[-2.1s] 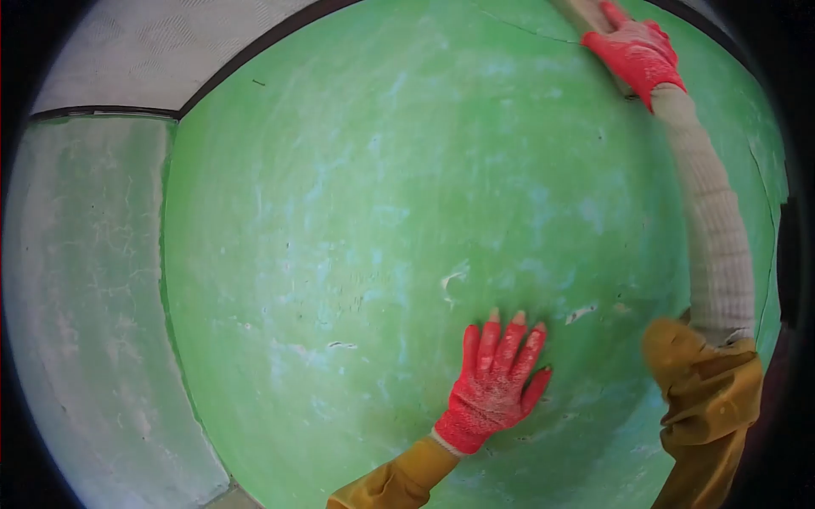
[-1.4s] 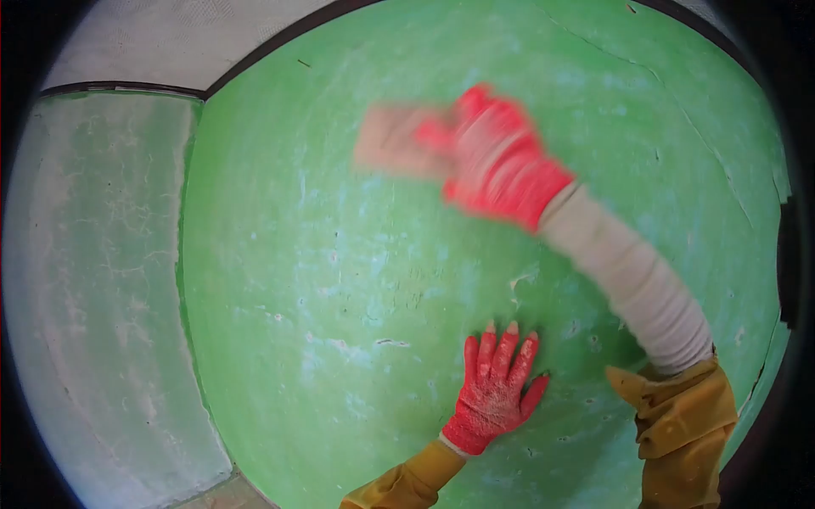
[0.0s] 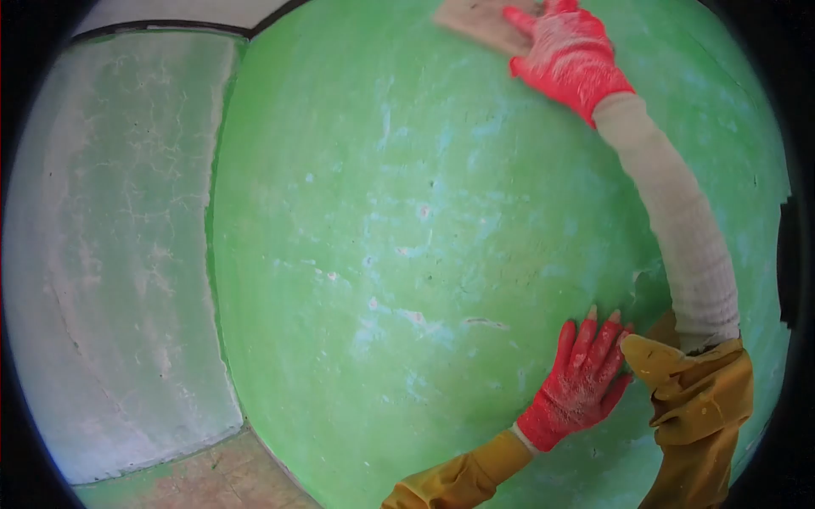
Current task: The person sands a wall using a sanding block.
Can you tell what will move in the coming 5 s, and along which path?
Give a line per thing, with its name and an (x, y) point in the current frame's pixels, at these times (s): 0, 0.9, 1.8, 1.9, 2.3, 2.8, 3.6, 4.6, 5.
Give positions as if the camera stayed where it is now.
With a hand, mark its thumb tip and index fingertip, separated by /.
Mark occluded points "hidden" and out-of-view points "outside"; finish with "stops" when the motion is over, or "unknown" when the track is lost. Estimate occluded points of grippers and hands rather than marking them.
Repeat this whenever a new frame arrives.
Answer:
wooden sanding block: (503, 28) (552, 107) (579, 355) (658, 222) (618, 394) (675, 420) hidden hidden (689, 444)
left hand: (620, 375)/(625, 324) (518, 464)/(501, 432) (558, 504)/(571, 493) (567, 504)/(579, 497) outside/(606, 507) outside outside outside outside
right hand: (518, 66)/(516, 23) (593, 158)/(576, 100) (613, 374)/(591, 341) (679, 280)/(672, 221) (639, 408)/(632, 375) (677, 440)/(676, 422) unknown

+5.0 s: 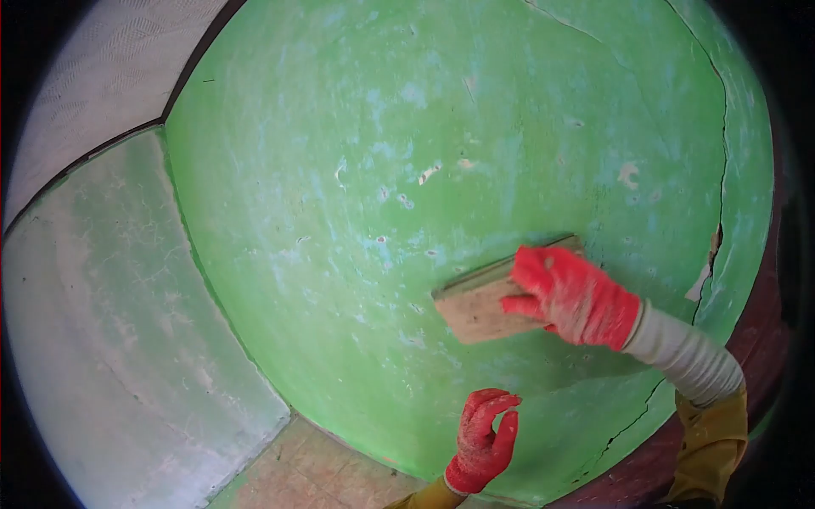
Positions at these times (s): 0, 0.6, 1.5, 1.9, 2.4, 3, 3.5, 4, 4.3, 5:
wooden sanding block: (507, 290) (476, 315) (288, 148) (299, 199) (273, 221) (255, 216) (266, 198) (302, 203) (271, 266) (347, 280)
left hand: (506, 414)/(514, 399) (506, 351)/(471, 315) (309, 150)/(267, 143) (323, 216)/(281, 196) (289, 225)/(255, 218) (264, 212)/(238, 213) (282, 206)/(249, 198) (323, 232)/(283, 203) (284, 263)/(258, 266) (351, 295)/(315, 278)
right hand: (534, 311)/(514, 273) (500, 326)/(478, 309) (538, 196)/(495, 151) (481, 248)/(439, 207) (482, 269)/(439, 231) (445, 270)/(417, 249) (444, 264)/(425, 241) (436, 264)/(418, 242) (510, 275)/(470, 244) (489, 274)/(465, 246)

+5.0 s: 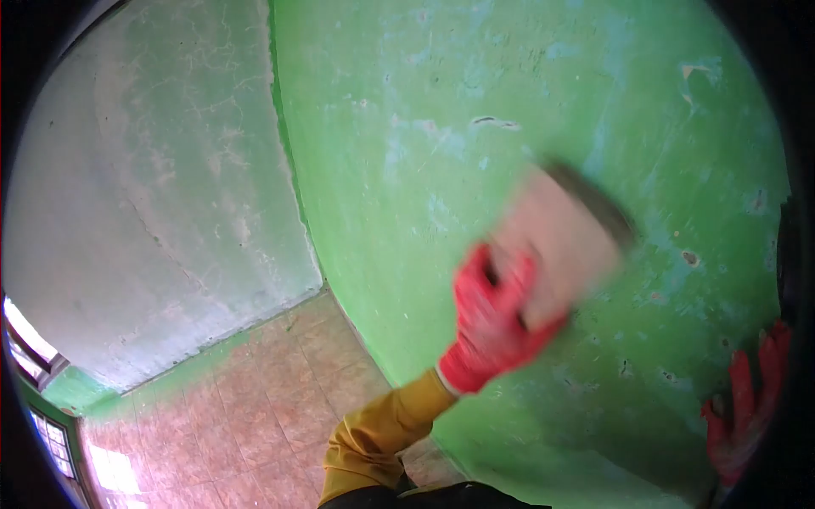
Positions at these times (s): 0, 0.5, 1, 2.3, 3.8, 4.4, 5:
wooden sanding block: (554, 252) (550, 299) (526, 300) (410, 239) (476, 217) (626, 438) hidden
left hand: (538, 275)/(497, 216) (550, 341)/(527, 300) (542, 347)/(504, 302) (430, 248)/(385, 232) (499, 267)/(442, 215) (621, 448)/(660, 449) unknown
right hand: (728, 403)/(745, 354) (730, 403)/(742, 355) (707, 410)/(724, 362) (686, 413)/(694, 378) (689, 424)/(701, 386) (654, 477)/(673, 431) unknown

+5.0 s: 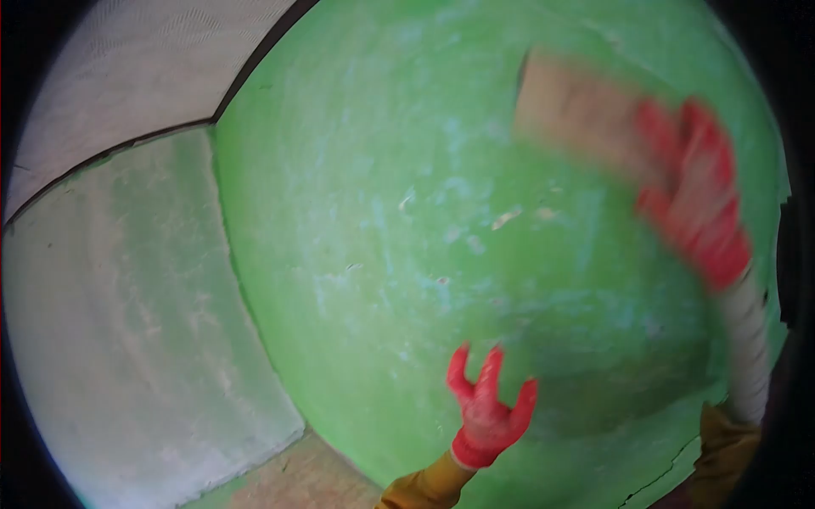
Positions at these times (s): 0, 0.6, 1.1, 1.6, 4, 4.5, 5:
wooden sanding block: (599, 125) (601, 220) (614, 65) outside hidden hidden hidden
left hand: (533, 385)/(504, 347) (555, 406)/(527, 366) (571, 372)/(548, 331) (551, 334)/(530, 292) unknown
right hand: (663, 183)/(650, 110) (649, 245)/(633, 189) (656, 125)/(644, 50) (648, 29)/outside unknown

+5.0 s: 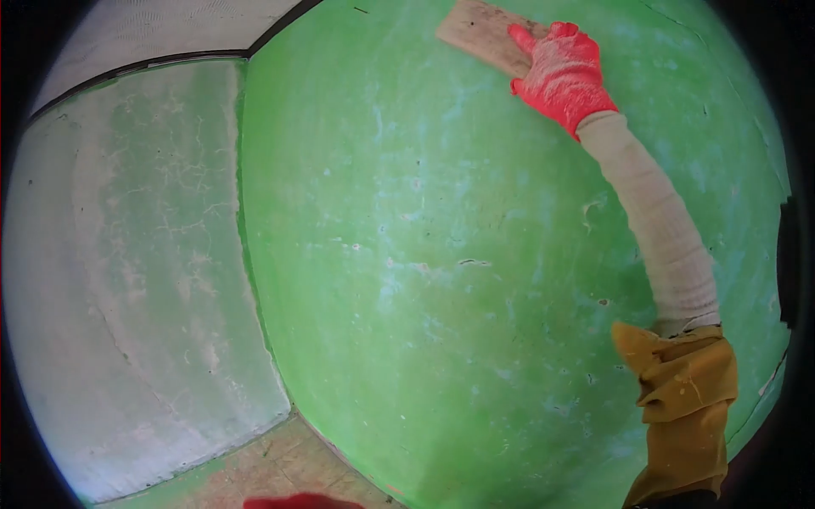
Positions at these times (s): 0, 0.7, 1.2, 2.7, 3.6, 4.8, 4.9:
wooden sanding block: hidden (436, 304) (476, 327) (730, 308) (770, 322) (727, 399) (714, 414)

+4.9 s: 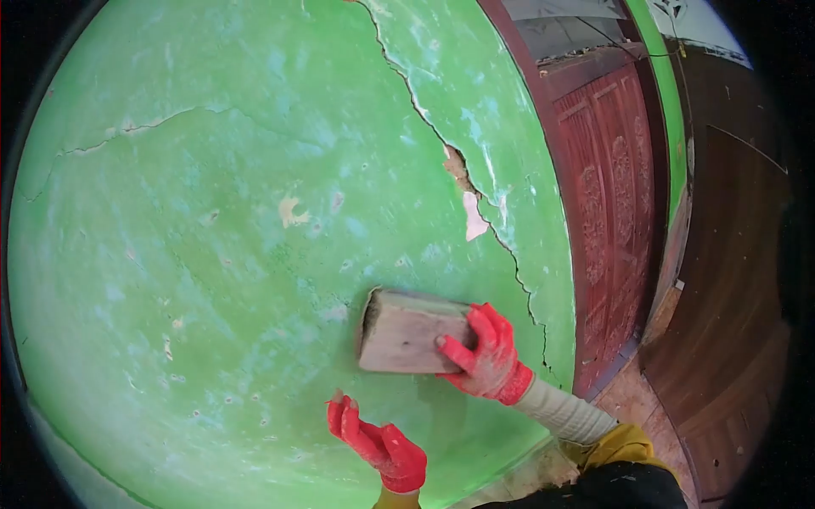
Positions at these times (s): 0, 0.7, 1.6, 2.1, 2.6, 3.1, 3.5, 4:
wooden sanding block: (418, 335) (517, 180) (576, 279) (577, 314) (576, 312) (567, 300) (471, 15) outside
left hand: (390, 423)/(350, 402) (390, 324)/(342, 302) (377, 324)/(343, 303) (385, 325)/(353, 303) (391, 325)/(360, 302) (389, 327)/(355, 305) (395, 333)/(363, 310) (369, 358)/(326, 342)
right hand: (446, 366)/(435, 335) (513, 244)/(536, 180) (543, 291)/(585, 268) (551, 315)/(589, 306) (547, 317)/(587, 305) (534, 325)/(574, 297) (474, 74)/(489, 10) outside

